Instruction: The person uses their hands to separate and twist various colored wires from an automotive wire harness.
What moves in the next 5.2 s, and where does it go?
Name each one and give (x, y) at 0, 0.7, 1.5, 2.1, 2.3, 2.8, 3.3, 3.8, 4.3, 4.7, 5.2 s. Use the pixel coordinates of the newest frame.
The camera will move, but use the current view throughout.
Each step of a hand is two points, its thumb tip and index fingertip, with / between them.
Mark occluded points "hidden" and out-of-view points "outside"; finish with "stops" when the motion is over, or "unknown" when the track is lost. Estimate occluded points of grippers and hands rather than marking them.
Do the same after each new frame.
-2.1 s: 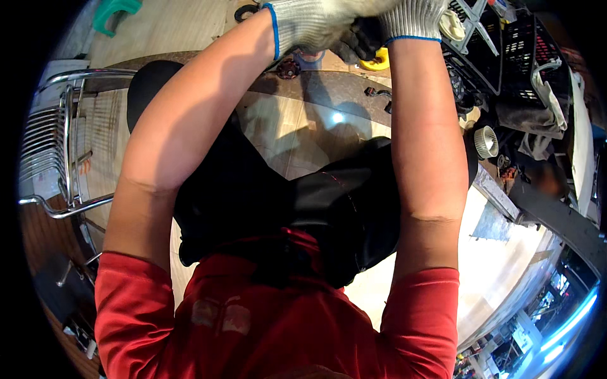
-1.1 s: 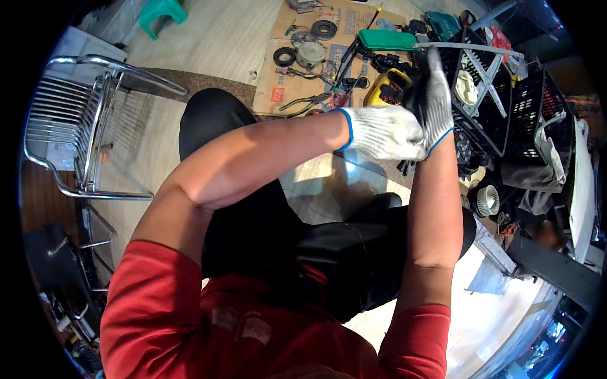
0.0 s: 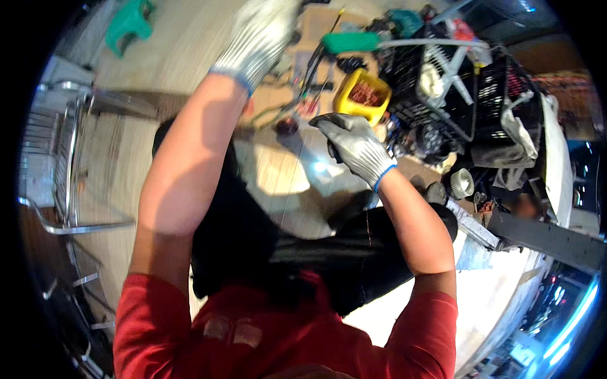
thin copper wire: (309, 123) (377, 77) (371, 71) (361, 84) (360, 82) (355, 85) (366, 100) (377, 83) (376, 82) hidden hidden
left hand: outside (349, 33)/(370, 42) (354, 44)/(365, 52) (350, 31)/(358, 40) (342, 24)/(351, 33) (342, 28)/(353, 38) (362, 77)/(358, 86) (353, 75)/(350, 79) (365, 65)/(377, 66) (360, 71)/(371, 74) (335, 39)/(349, 44)
right hand: (316, 131)/(312, 134) (364, 81)/(350, 87) (354, 92)/(348, 86) (358, 95)/(339, 91) (356, 99)/(337, 97) (342, 106)/(335, 103) (369, 103)/(365, 104) (383, 85)/(375, 103) (371, 85)/(356, 85) (354, 96)/(353, 95) (350, 78)/(354, 75)

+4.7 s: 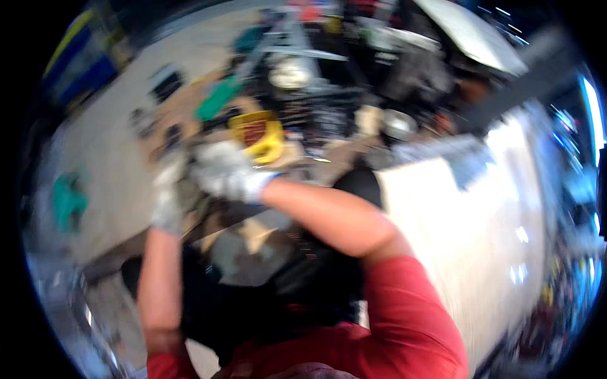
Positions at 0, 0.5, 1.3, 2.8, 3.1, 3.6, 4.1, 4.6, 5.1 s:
thin copper wire: hidden hidden (190, 149) (206, 164) (215, 170) (187, 160) (185, 161) (183, 171) (185, 161)
left hand: (191, 152)/(204, 141) (171, 139)/(185, 130) (178, 141)/(187, 132) (188, 154)/(200, 154) (207, 176)/(208, 175) (163, 149)/(181, 135) (158, 149)/(179, 133) (163, 150)/(177, 143) (166, 148)/(187, 139)
right hand: (207, 168)/(208, 166) (187, 164)/(193, 156) (197, 155)/(195, 143) (218, 170)/(226, 165) (218, 156)/(224, 150) (198, 170)/(201, 172) (203, 181)/(206, 175) (196, 183)/(214, 159) (196, 172)/(202, 168)

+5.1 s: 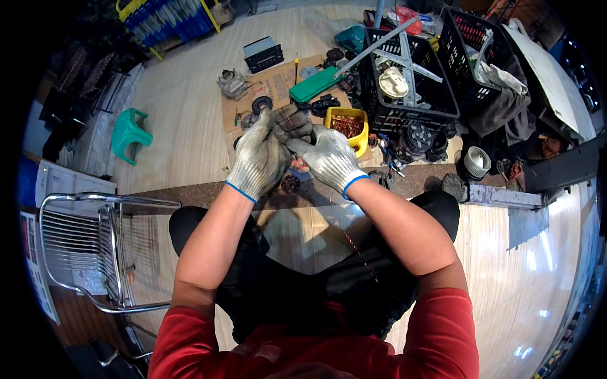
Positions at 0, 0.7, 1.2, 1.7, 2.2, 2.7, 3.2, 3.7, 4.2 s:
thin copper wire: (282, 131) (289, 127) (273, 117) (285, 142) (307, 148) (306, 143) (287, 127) (285, 123) (278, 128)
left hand: (265, 111)/(290, 110) (282, 113)/(289, 107) (247, 104)/(267, 92) (272, 126)/(293, 125) (289, 163)/(299, 150) (297, 144)/(301, 143) (267, 113)/(286, 104) (265, 111)/(285, 97) (265, 116)/(283, 106)
right hand: (290, 145)/(295, 143) (300, 154)/(298, 145) (291, 152)/(291, 153) (305, 151)/(311, 152) (318, 141)/(328, 140) (323, 137)/(321, 134) (302, 155)/(298, 150) (304, 153)/(302, 149) (305, 159)/(303, 151)

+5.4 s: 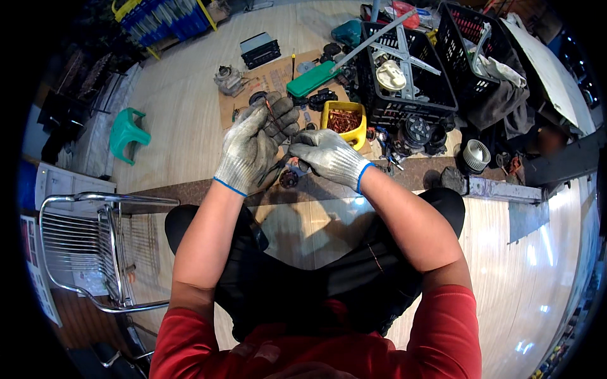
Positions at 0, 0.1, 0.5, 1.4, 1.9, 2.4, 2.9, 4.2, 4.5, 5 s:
thin copper wire: (274, 118) (268, 117) (301, 150) (270, 117) (295, 142) (305, 151) (288, 125) (298, 135) (285, 121) (263, 119)
left hand: (258, 107)/(277, 97) (256, 108)/(276, 97) (291, 151)/(300, 151) (255, 107)/(272, 96) (287, 145)/(300, 142) (299, 158)/(299, 155) (280, 120)/(286, 112) (292, 141)/(292, 138) (277, 117)/(288, 110) (246, 107)/(266, 98)
right hand: (295, 157)/(295, 153) (298, 156)/(296, 154) (322, 148)/(314, 147) (288, 149)/(289, 150) (310, 147)/(312, 148) (312, 147)/(308, 146) (296, 134)/(298, 147) (310, 145)/(311, 141) (296, 138)/(296, 148) (297, 153)/(299, 154)

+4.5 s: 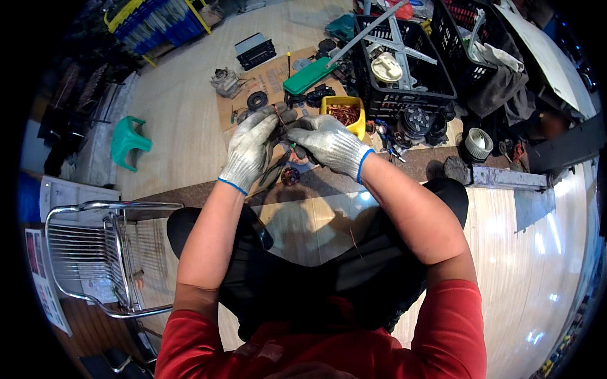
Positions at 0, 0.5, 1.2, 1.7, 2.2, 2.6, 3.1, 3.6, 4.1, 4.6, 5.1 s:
thin copper wire: (280, 117) (257, 117) (295, 136) (263, 113) (276, 135) (295, 149) (277, 121) (258, 118) (301, 152) (291, 127) (269, 117)
left hand: (272, 115)/(282, 107) (239, 107)/(259, 96) (289, 142)/(289, 139) (247, 106)/(262, 93) (268, 132)/(287, 127) (289, 165)/(290, 155) (268, 116)/(280, 109) (241, 107)/(262, 97) (294, 161)/(296, 155) (283, 134)/(286, 127) (252, 106)/(268, 98)
right hand: (291, 134)/(292, 144) (293, 149)/(295, 150) (305, 134)/(309, 130) (281, 146)/(286, 149) (294, 154)/(307, 152) (307, 145)/(312, 140) (287, 141)/(286, 145) (298, 151)/(292, 149) (310, 139)/(311, 132) (305, 133)/(304, 131) (281, 149)/(281, 144)

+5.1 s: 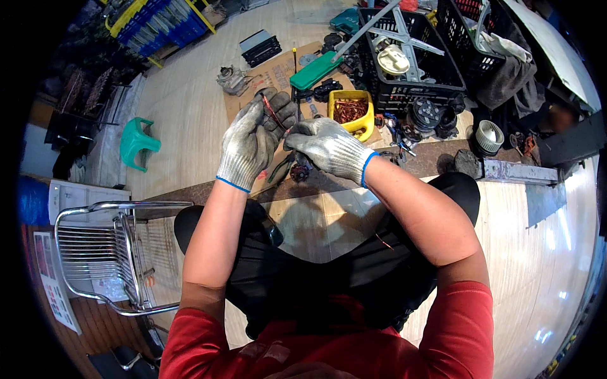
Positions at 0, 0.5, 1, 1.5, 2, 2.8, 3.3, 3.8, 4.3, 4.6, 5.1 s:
thin copper wire: (273, 113) (278, 128) (296, 126) (274, 113) (281, 134) (282, 116) (267, 120) (293, 131) (273, 111) (263, 110) (262, 116)
left hand: (256, 103)/(271, 93) (263, 124)/(287, 119) (288, 139)/(291, 130) (256, 104)/(272, 93) (266, 129)/(288, 123) (269, 113)/(283, 105) (249, 108)/(275, 101) (283, 142)/(289, 135) (256, 106)/(276, 99) (241, 100)/(264, 91) (239, 100)/(263, 91)
right hand: (286, 145)/(286, 139) (301, 148)/(305, 146) (308, 130)/(309, 131) (293, 146)/(288, 146) (311, 148)/(309, 145) (300, 137)/(300, 140) (306, 148)/(299, 147) (317, 130)/(307, 127) (284, 133)/(289, 142) (284, 137)/(284, 140) (287, 143)/(286, 145)

